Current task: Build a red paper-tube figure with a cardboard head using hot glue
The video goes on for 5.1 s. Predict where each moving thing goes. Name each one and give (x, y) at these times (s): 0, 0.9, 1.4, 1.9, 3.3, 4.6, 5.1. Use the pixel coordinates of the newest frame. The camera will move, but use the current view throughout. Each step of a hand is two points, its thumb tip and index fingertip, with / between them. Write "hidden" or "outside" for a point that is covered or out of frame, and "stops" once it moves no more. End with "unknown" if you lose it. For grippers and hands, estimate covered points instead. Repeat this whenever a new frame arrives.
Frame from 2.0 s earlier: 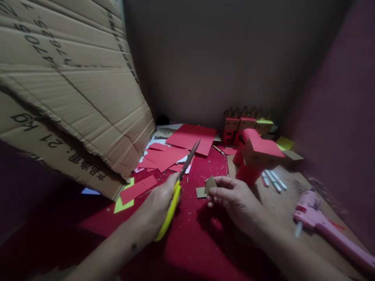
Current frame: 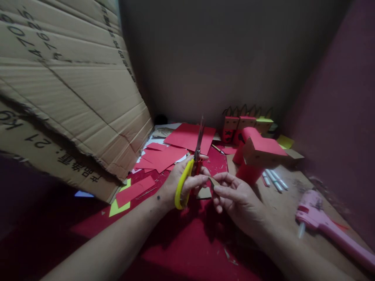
yellow-handled scissors: (195, 160) (192, 159) (194, 161) (197, 177) (203, 186) (195, 166) (197, 168)
small brown cardboard piece: (213, 183) (210, 192) (208, 193) (225, 177) (230, 176) (213, 188) (212, 189)
left hand: (212, 176)/(209, 160) (207, 169)/(205, 160) (207, 172)/(205, 163) (201, 183)/(206, 179) (200, 192)/(201, 195) (215, 181)/(211, 179) (210, 180)/(208, 169)
right hand: (215, 188)/(217, 180) (209, 188)/(210, 188) (208, 192)/(210, 194) (227, 173)/(229, 175) (231, 170)/(235, 171) (216, 188)/(212, 187) (210, 189)/(212, 187)

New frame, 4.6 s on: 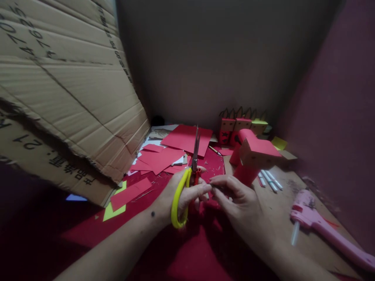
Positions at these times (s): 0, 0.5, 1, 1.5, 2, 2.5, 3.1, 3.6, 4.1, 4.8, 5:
yellow-handled scissors: (193, 168) (194, 170) (198, 184) (202, 187) (201, 188) (202, 187) (201, 188) (195, 179) (197, 182) (200, 187) (200, 187)
small brown cardboard piece: (211, 190) (209, 190) (224, 176) (227, 176) (225, 177) (225, 177) (224, 178) (222, 177) (223, 176) stops
left hand: (213, 182)/(208, 180) (207, 181)/(206, 170) (201, 189)/(205, 189) (202, 196)/(203, 196) (199, 196)/(200, 197) (201, 198)/(202, 197) (201, 199)/(201, 200) (196, 190)/(198, 189) unknown
right hand: (213, 189)/(210, 188) (208, 191)/(209, 189) (225, 171)/(227, 173) (227, 172)/(231, 172) (227, 173)/(231, 173) (227, 173)/(231, 174) (226, 173)/(230, 175) (226, 172)/(228, 174) (227, 170)/(230, 172) (227, 171)/(231, 171) (224, 175)/(227, 172)

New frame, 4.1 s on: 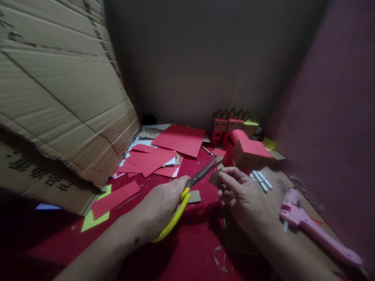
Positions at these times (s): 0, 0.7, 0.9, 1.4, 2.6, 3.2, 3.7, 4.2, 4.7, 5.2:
yellow-handled scissors: (189, 185) (191, 190) (191, 190) hidden (193, 190) (193, 190) (181, 168) (180, 168) (181, 167) (184, 168)
small brown cardboard piece: (216, 178) (219, 177) (218, 178) (221, 177) (217, 179) (214, 179) (212, 180) (211, 185) (204, 186) (205, 192)
right hand: (220, 172)/(222, 174) (220, 173)/(223, 173) (216, 178)/(219, 174) (220, 174)/(220, 171) (219, 174)/(218, 170) (218, 174)/(219, 173) (208, 184)/(206, 178) (212, 182)/(216, 191) (204, 187)/(204, 190) (204, 193)/(203, 198)

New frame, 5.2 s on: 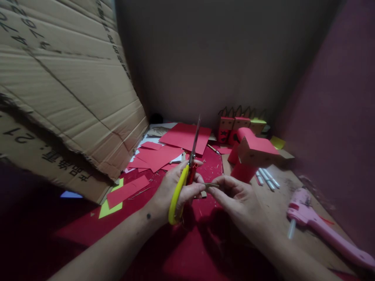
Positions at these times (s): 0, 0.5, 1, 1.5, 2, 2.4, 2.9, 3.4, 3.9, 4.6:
yellow-handled scissors: (190, 163) (183, 162) (192, 166) (195, 168) (201, 182) stops
small brown cardboard piece: (211, 186) (209, 179) (207, 193) (209, 185) (228, 169) (231, 170) (229, 171) (228, 172) (228, 172) (224, 171)
left hand: (206, 185)/(204, 166) (203, 172)/(198, 174) (209, 182)/(203, 168) (210, 189)/(206, 172) (203, 188)/(210, 175) (202, 191)/(207, 178) (201, 192)/(206, 183) (202, 192)/(206, 189) (201, 192)/(206, 188) (198, 192)/(200, 193)
right hand: (210, 187)/(209, 192) (213, 183)/(209, 184) (208, 188)/(209, 191) (207, 189)/(211, 191) (231, 165)/(232, 164) (232, 164)/(234, 165) (229, 165)/(230, 165) (229, 166)/(229, 165) (229, 166)/(230, 164) (225, 165)/(228, 163)

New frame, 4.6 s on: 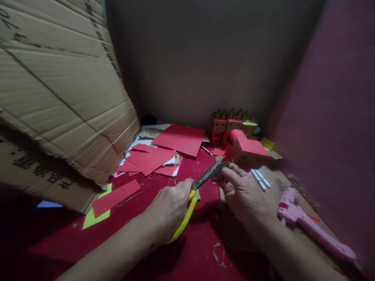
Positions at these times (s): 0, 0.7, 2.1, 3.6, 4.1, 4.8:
yellow-handled scissors: (195, 187) (177, 160) (184, 169) (187, 183) (181, 174) (180, 171)
small brown cardboard piece: (217, 174) (207, 164) (208, 173) (215, 169) (212, 169) (211, 171)
left hand: (191, 196)/(194, 197) (181, 170)/(182, 166) (185, 178)/(192, 172) (183, 190)/(186, 191) (180, 187)/(182, 186) (183, 177)/(185, 180)
right hand: (218, 168)/(221, 166) (207, 170)/(209, 166) (206, 170)/(208, 173) (215, 166)/(218, 168) (213, 166)/(215, 169) (214, 168)/(214, 169)

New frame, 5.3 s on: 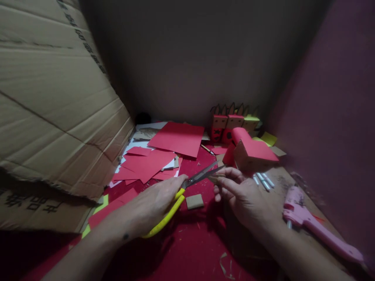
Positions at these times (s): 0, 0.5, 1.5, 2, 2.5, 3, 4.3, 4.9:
yellow-handled scissors: (185, 186) (184, 189) (186, 190) (184, 188) (186, 191) (187, 193) (183, 184) (181, 171)
left hand: (186, 195)/(189, 195) (184, 198)/(183, 200) (184, 199)/(182, 203) (184, 196)/(182, 201) (185, 199)/(182, 203) (186, 201)/(186, 205) (183, 194)/(185, 198) (190, 184)/(191, 180)
right hand: (216, 177)/(218, 176) (217, 178)/(218, 176) (218, 179)/(218, 176) (218, 178)/(219, 177) (216, 182)/(218, 180) (214, 186)/(216, 182) (213, 184)/(215, 184) (213, 188)/(216, 179)

